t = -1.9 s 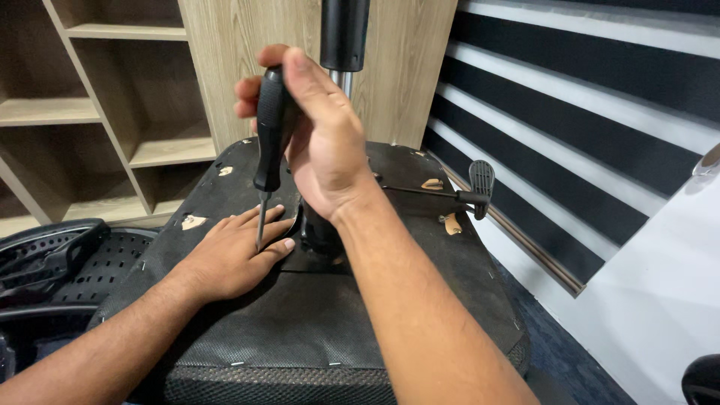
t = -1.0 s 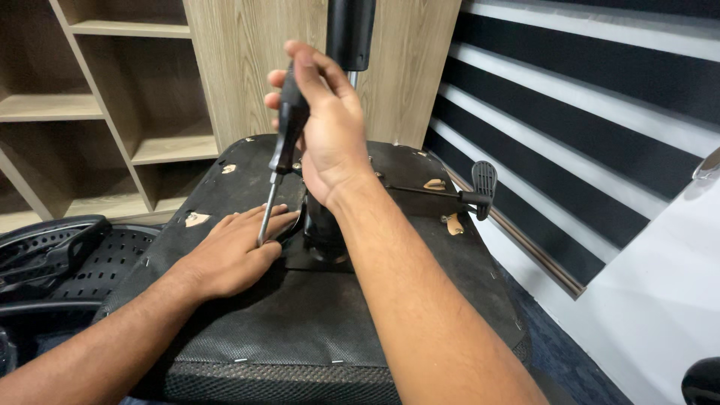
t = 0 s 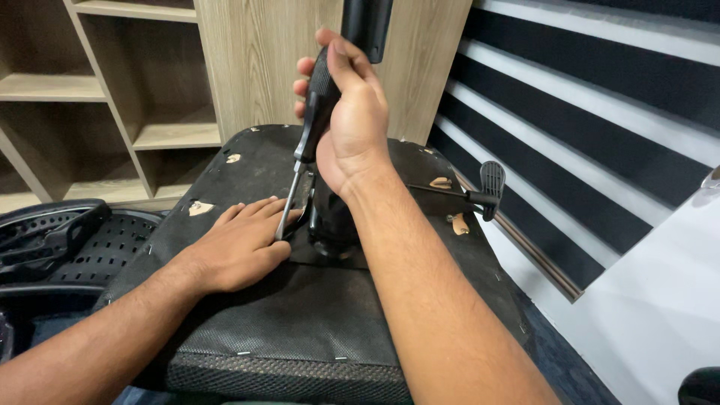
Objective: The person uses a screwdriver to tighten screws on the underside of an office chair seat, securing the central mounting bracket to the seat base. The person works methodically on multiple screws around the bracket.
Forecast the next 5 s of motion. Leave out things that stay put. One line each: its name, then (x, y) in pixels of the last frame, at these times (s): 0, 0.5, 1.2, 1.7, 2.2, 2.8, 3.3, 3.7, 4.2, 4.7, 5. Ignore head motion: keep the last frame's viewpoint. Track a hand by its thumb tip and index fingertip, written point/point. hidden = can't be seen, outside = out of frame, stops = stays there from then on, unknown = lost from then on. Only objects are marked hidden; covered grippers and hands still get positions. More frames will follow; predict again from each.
black-handled screwdriver: (308, 137) (312, 145) (297, 155) (287, 159) (296, 162) (300, 163) (292, 161) stops
left hand: (283, 249)/(297, 207) (282, 267)/(296, 206) (294, 243)/(291, 208) (296, 243)/(294, 209) (295, 243)/(295, 210) (295, 245)/(297, 210) (304, 253)/(295, 207) (302, 248)/(295, 208) (299, 244)/(293, 210) (296, 240)/(293, 208) (294, 238)/(294, 208)
right hand: (338, 44)/(320, 34) (357, 50)/(327, 45) (302, 50)/(294, 59) (301, 52)/(272, 63) (330, 62)/(293, 54) (341, 57)/(316, 60) (298, 56)/(292, 57) (312, 58)/(279, 61) (325, 56)/(286, 53) (290, 63)/(274, 63) (325, 56)/(284, 61)

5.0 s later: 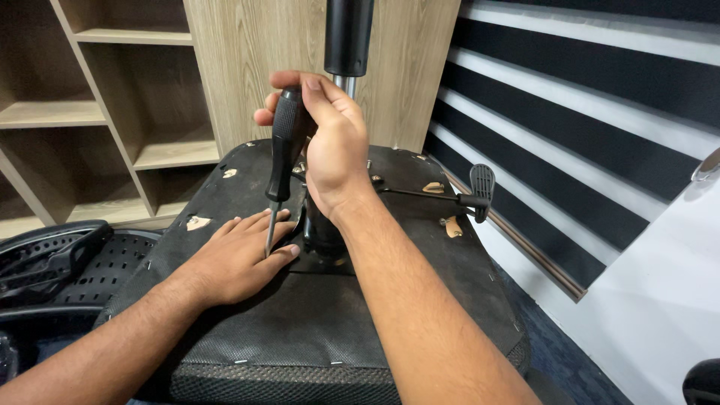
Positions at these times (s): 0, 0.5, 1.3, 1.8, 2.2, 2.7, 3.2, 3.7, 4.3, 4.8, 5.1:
right hand: (311, 74)/(273, 80) (287, 76)/(272, 76) (288, 77)/(264, 82) (262, 84)/(256, 80) (296, 76)/(263, 80) (302, 75)/(262, 81) (290, 71)/(258, 76) (271, 81)/(264, 84) (266, 77)/(257, 77) (293, 70)/(256, 81) (280, 76)/(263, 81)

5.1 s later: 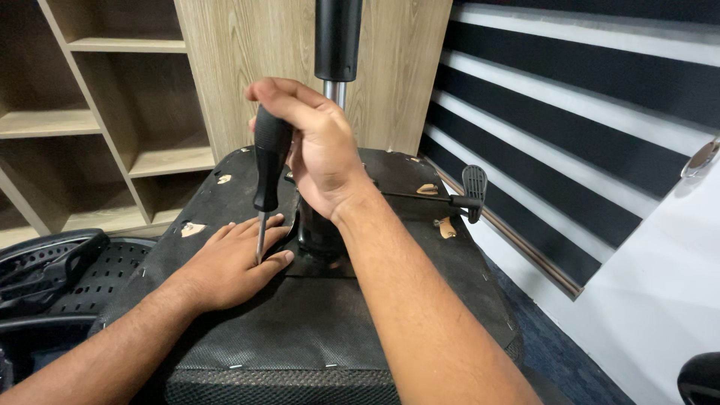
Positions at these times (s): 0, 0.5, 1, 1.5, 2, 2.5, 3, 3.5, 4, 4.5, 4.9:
black-handled screwdriver: (268, 181) (265, 179) (263, 179) (308, 149) (428, 171) (410, 186) (393, 193) (392, 194) (393, 194) (410, 190) (421, 189)
small metal screw: hidden hidden hidden hidden hidden hidden (265, 278) (257, 277) (245, 272) (232, 267) (223, 262)
left hand: (287, 257)/(284, 228) (285, 254)/(285, 226) (285, 255)/(285, 227) (289, 260)/(287, 226) (363, 245)/(312, 174) (350, 230)/(331, 183) (313, 254)/(311, 166) (250, 287)/(244, 280) (279, 289)/(271, 277) (245, 258)/(231, 247) (363, 304)/(352, 250)
right hand: (266, 86)/(250, 91) (259, 86)/(246, 89) (270, 86)/(242, 90) (335, 46)/(326, 32) (479, 86)/(467, 80) (449, 104)/(439, 101) (428, 110)/(418, 108) (430, 114)/(418, 111) (428, 114)/(419, 112) (449, 104)/(439, 103) (464, 97)/(445, 97)

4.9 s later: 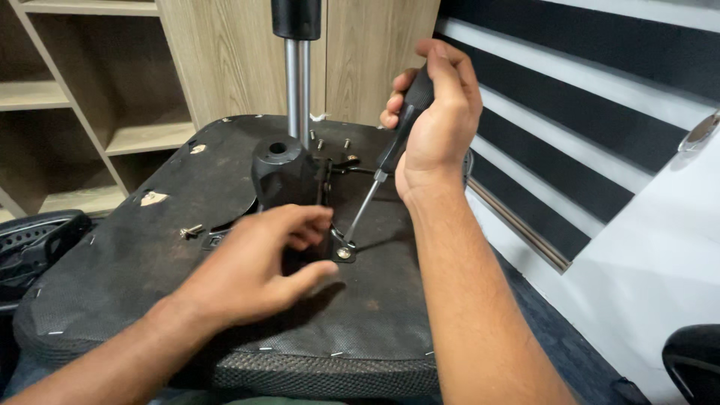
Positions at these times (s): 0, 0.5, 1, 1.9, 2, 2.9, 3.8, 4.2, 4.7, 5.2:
black-handled screwdriver: (394, 154) (379, 164) (404, 170) (369, 166) (371, 163) (386, 164) (370, 170) (375, 168) (369, 166) (368, 164)
left hand: (331, 273)/(322, 218) (364, 262)/(361, 193) (365, 246)/(355, 195) (359, 246)/(359, 221) (360, 246)/(361, 225) stops
right hand: (439, 50)/(419, 51) (426, 55)/(401, 66) (465, 62)/(441, 96) (406, 49)/(381, 83) (406, 55)/(382, 90) (430, 51)/(402, 84) (381, 72)/(370, 75) (396, 48)/(380, 58) (433, 61)/(390, 59) (371, 59)/(369, 46)

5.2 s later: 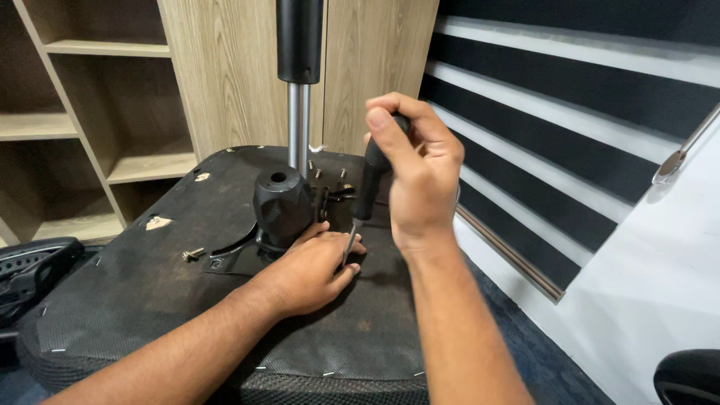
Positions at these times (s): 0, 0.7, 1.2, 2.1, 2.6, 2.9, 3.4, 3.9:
black-handled screwdriver: (368, 191) (365, 193) (364, 193) (369, 192) (370, 191) (385, 192) (379, 192) (378, 192)
left hand: (354, 270)/(357, 252) (352, 269)/(358, 253) (354, 269)/(357, 253) (354, 269)/(359, 254) (354, 268)/(359, 254) (354, 270)/(361, 254) (355, 269)/(359, 240) (354, 267)/(356, 230)
right hand: (370, 109)/(368, 98) (399, 110)/(376, 110) (368, 107)/(362, 106) (414, 96)/(383, 108) (427, 100)/(385, 103) (402, 105)/(398, 113) (409, 94)/(386, 118) (434, 99)/(396, 108)

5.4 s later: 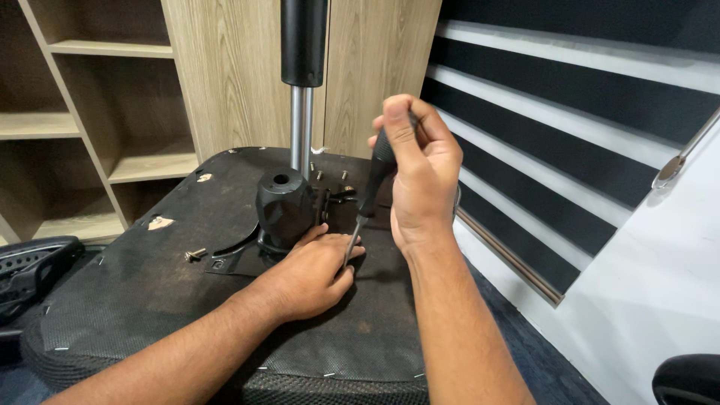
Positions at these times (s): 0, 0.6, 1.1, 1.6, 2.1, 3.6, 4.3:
left hand: (349, 273)/(357, 251) (349, 272)/(356, 252) (349, 273)/(356, 254) (350, 275)/(358, 254) (348, 274)/(358, 254) (348, 277)/(359, 260) (349, 278)/(360, 265)
right hand: (395, 101)/(380, 101) (399, 102)/(393, 109) (422, 102)/(394, 108) (419, 101)/(381, 99) (391, 106)/(378, 109) (411, 94)/(387, 115) (416, 96)/(386, 112)

